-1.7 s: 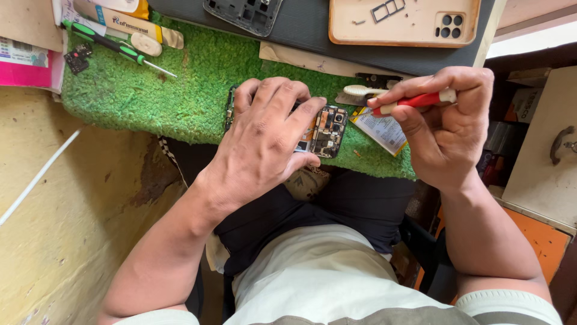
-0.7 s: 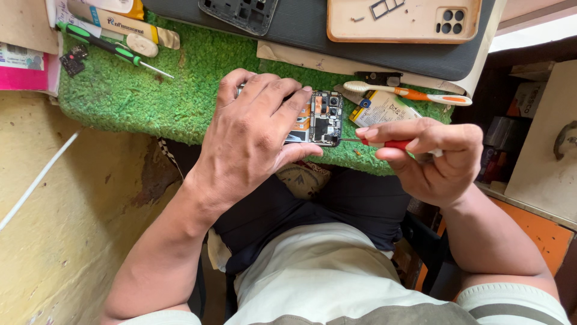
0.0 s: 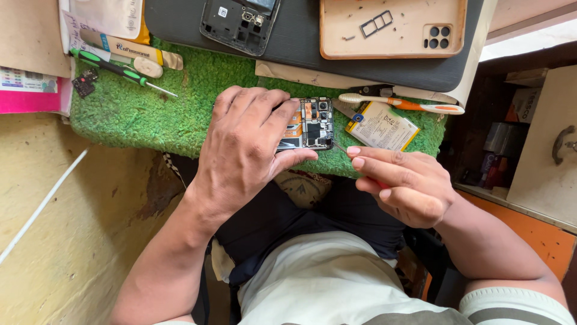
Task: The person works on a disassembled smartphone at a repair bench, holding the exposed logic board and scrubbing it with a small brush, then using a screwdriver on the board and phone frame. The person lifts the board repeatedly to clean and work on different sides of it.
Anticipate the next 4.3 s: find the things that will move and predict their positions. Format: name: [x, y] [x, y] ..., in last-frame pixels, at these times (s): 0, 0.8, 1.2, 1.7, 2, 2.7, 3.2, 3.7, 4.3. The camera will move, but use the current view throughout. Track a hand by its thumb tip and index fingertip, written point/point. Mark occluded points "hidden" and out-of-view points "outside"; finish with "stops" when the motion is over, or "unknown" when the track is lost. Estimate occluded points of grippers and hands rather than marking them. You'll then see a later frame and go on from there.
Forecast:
opened smartphone with exposed board: [278, 125] [276, 133] [278, 137] [278, 139] [280, 139] [278, 138] [278, 137] [282, 132] [290, 130]
red and white screwdriver: [380, 181] [357, 166] [355, 152] [356, 155] [355, 157] [364, 156] [397, 103] [375, 97] [394, 104]
thin metal pry blade: [345, 108] [345, 108] [345, 108] [345, 108] [345, 108] [345, 108] [345, 108] [370, 130] [323, 121]
left hand: [312, 157]/[295, 100] [308, 143]/[298, 98] [311, 162]/[297, 98] [309, 166]/[299, 102] [310, 168]/[300, 103] [308, 167]/[299, 102] [310, 169]/[311, 102] [304, 172]/[321, 109] [289, 165]/[306, 127]
right hand: [358, 178]/[395, 186] [343, 167]/[361, 163] [355, 164]/[359, 151] [358, 168]/[360, 155] [357, 170]/[360, 158] [373, 164]/[367, 152] [384, 116]/[390, 108] [359, 126]/[365, 118] [342, 144]/[327, 129]

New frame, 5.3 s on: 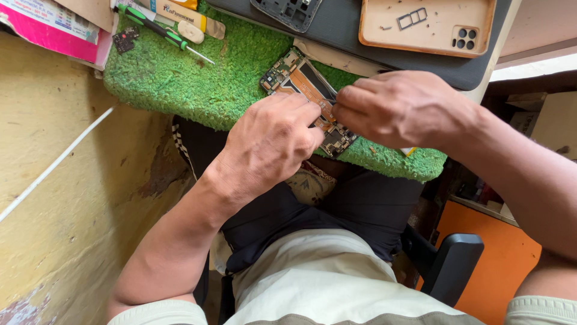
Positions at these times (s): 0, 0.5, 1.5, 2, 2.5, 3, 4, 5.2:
thin metal pry blade: hidden hidden hidden hidden hidden [349, 110] [375, 116] [367, 119]
left hand: [308, 140]/[298, 141] [302, 136]/[296, 139] [332, 159]/[333, 114] [326, 162]/[328, 107] [325, 164]/[329, 107] [328, 167]/[332, 111] [331, 169]/[348, 110] [326, 169]/[350, 113]
right hand: [348, 112]/[347, 108] [349, 128]/[345, 119] [383, 102]/[371, 96] [379, 110]/[342, 105] [376, 109]/[340, 105] [362, 106]/[344, 107] [384, 118]/[385, 107] [375, 116]/[372, 111]

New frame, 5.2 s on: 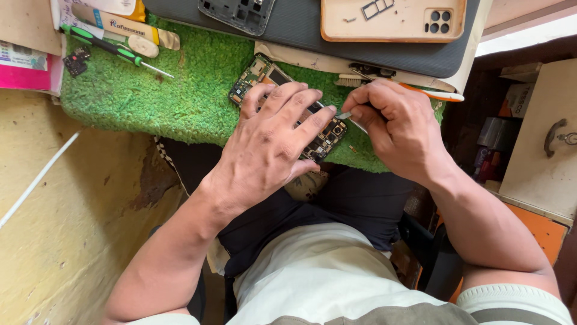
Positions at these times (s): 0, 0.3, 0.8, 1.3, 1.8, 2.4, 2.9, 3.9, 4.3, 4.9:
thin metal pry blade: [346, 116] [345, 115] [342, 115] [341, 116] [340, 116] [338, 118] [337, 117] [347, 127] [345, 129] [334, 135]
left hand: [312, 168]/[329, 110] [313, 169]/[329, 111] [313, 136]/[320, 110] [314, 134]/[319, 114] [311, 124]/[319, 108] [306, 129]/[326, 113] [307, 127]/[322, 112] [306, 131]/[324, 116] [304, 132]/[323, 117] [305, 134]/[321, 120]
right hand: [356, 110]/[353, 105] [354, 109]/[351, 105] [352, 110]/[350, 105] [351, 111]/[348, 106] [351, 111]/[348, 106] [348, 112]/[349, 107] [348, 113]/[348, 106] [358, 120]/[350, 115] [359, 126]/[351, 123] [355, 149]/[339, 131]

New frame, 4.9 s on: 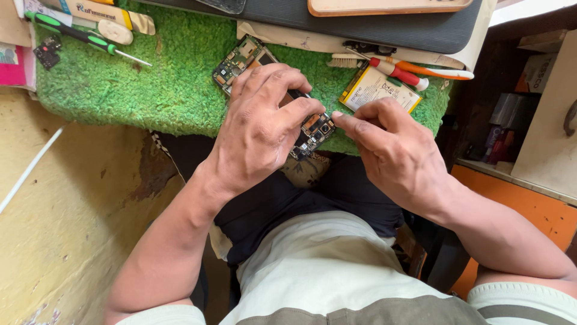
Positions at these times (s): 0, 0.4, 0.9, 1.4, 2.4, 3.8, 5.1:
right hand: [355, 135]/[336, 117] [350, 133]/[345, 123] [350, 117]/[349, 109] [351, 124]/[349, 117] [349, 122]/[347, 115] [347, 122]/[344, 117] [350, 132]/[342, 121]

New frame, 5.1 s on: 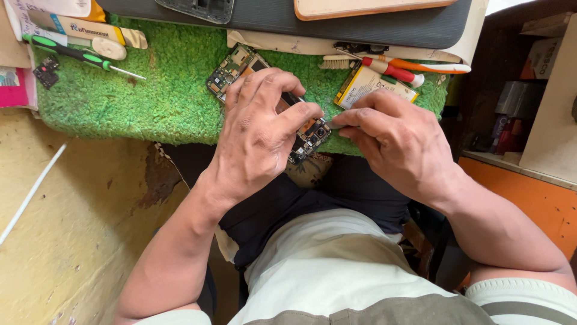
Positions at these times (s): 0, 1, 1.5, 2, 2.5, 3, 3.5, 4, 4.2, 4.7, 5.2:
left hand: [298, 124]/[316, 112] [287, 174]/[324, 117] [278, 151]/[320, 111] [278, 143]/[319, 107] [267, 146]/[268, 148] [275, 150]/[267, 153] [273, 150]/[269, 145] [277, 145]/[273, 145] [277, 146]/[274, 144] [277, 146]/[274, 138] [277, 147]/[274, 138]
right hand: [348, 131]/[340, 121] [348, 126]/[338, 119] [349, 123]/[338, 118] [349, 122]/[339, 117] [350, 122]/[340, 117] [348, 121]/[335, 117] [346, 124]/[333, 117] [353, 117]/[341, 107] [345, 131]/[325, 128] [331, 151]/[292, 141] [328, 152]/[291, 140]

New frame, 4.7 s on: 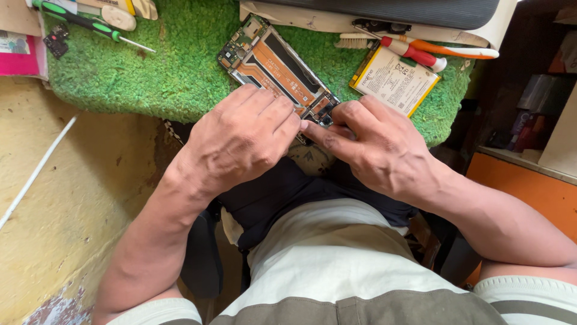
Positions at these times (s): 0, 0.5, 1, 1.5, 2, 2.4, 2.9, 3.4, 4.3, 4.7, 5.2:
opened smartphone with exposed board: [279, 79] [278, 80] [278, 80] [277, 80] [277, 79] [277, 78] [276, 77] [274, 67] stops
thin metal pry blade: hidden hidden hidden hidden hidden hidden hidden hidden hidden [337, 103] [318, 110]
left hand: [286, 129]/[283, 122] [286, 131]/[284, 122] [285, 133]/[283, 125] [288, 135]/[293, 119] [287, 142]/[295, 125] [288, 138]/[290, 126] [290, 131]/[286, 128] [305, 112]/[298, 107] [301, 112]/[296, 108] stops
right hand: [341, 138]/[302, 126] [337, 139]/[301, 125] [341, 137]/[301, 127] [337, 139]/[302, 128] [338, 140]/[302, 129] [336, 139]/[305, 129] [344, 136]/[306, 125] [356, 126]/[315, 109] [346, 123]/[314, 109] [348, 105]/[348, 94] [340, 105]/[322, 101]

